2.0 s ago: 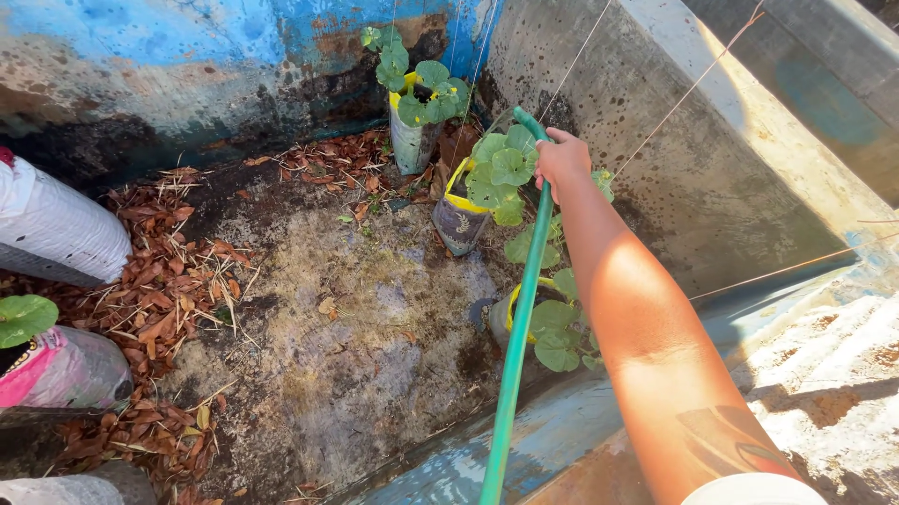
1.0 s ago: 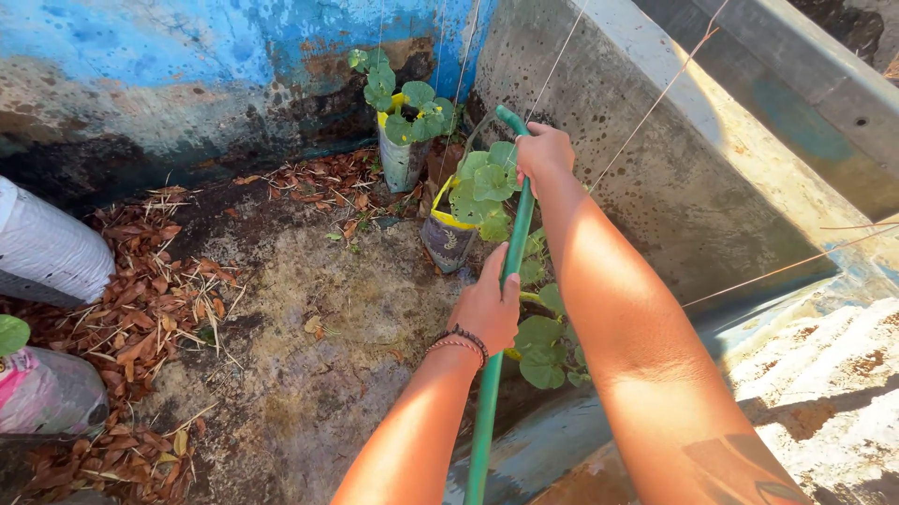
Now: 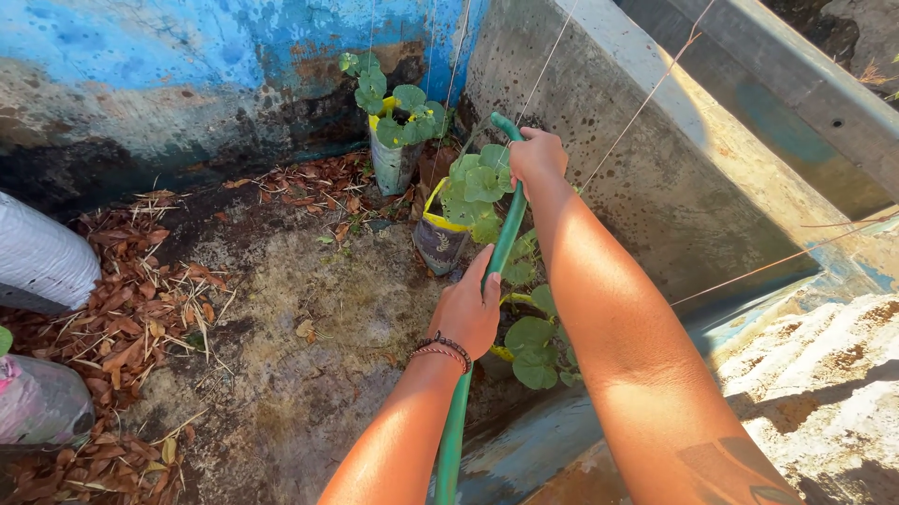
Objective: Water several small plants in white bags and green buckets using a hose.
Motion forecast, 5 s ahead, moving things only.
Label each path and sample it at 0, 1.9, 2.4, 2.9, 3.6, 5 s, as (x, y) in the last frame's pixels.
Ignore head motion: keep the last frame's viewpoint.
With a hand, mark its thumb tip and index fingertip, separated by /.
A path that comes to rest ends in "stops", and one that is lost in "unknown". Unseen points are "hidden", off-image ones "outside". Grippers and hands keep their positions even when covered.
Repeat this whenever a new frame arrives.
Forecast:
green garden hose: (500, 255) (482, 356) (482, 446) outside outside outside
right hand: (517, 149)/(523, 127) (512, 105)/(518, 88) (518, 198)/(528, 186) (534, 221)/(544, 208) (577, 238)/(585, 222) (614, 283)/(605, 254)

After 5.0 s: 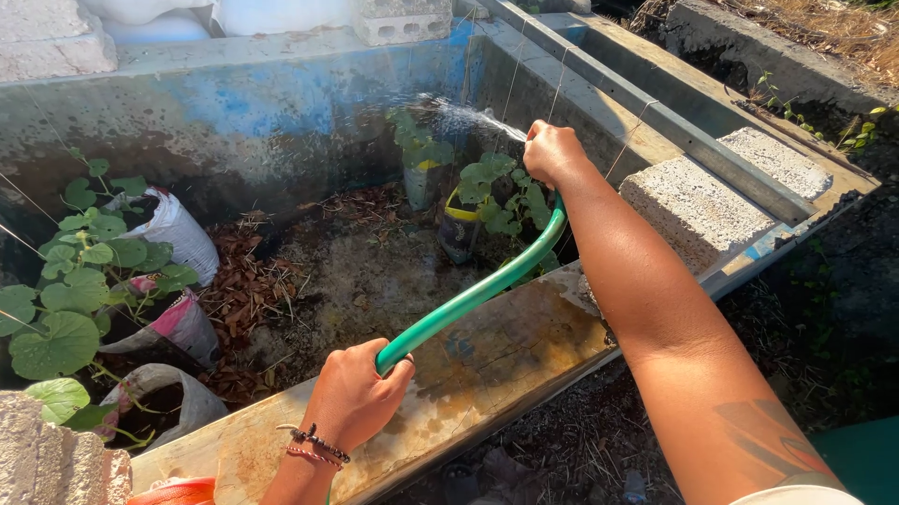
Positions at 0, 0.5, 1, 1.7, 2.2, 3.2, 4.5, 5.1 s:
green garden hose: (494, 285) (494, 285) (494, 284) (492, 284) (478, 294) (476, 324) (467, 352) (466, 353)
left hand: (409, 361)/(393, 379) (408, 361)/(392, 381) (409, 360)/(391, 379) (408, 360)/(393, 382) (399, 375)/(383, 390) (473, 446)/(457, 454) (478, 485)/outside (485, 482)/outside
right hand: (533, 149)/(530, 141) (536, 162)/(531, 143) (533, 158)/(531, 143) (529, 153)/(527, 142) (487, 141)/(489, 137) (377, 246)/(372, 247) (352, 254)/(346, 255) (346, 260)/(342, 259)

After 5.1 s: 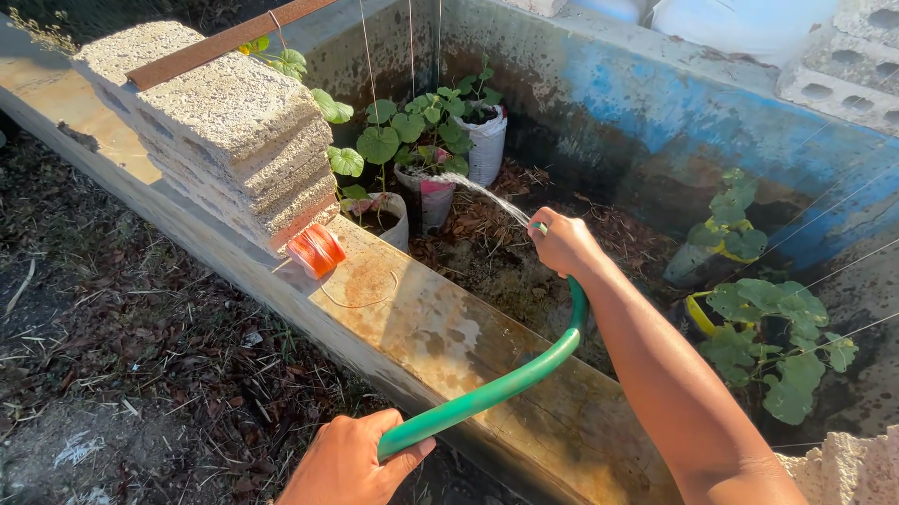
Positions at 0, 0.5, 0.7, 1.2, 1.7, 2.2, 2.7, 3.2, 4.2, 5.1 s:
left hand: (428, 445)/(392, 450) (426, 446)/(390, 458) (426, 444)/(387, 460) (426, 443)/(387, 459) (426, 442)/(387, 460) (424, 443)/(383, 461) (425, 445)/(383, 461) (425, 443)/(385, 457) (447, 447)/(407, 454) (443, 450)/(402, 457)
right hand: (532, 231)/(532, 230) (532, 230)/(530, 228) (529, 228)/(528, 226) (529, 227)/(528, 226) (525, 226)/(526, 224) (524, 225)/(525, 224) (526, 223)/(525, 221) (525, 224)/(525, 222) (559, 226)/(557, 222) (558, 224)/(557, 222)

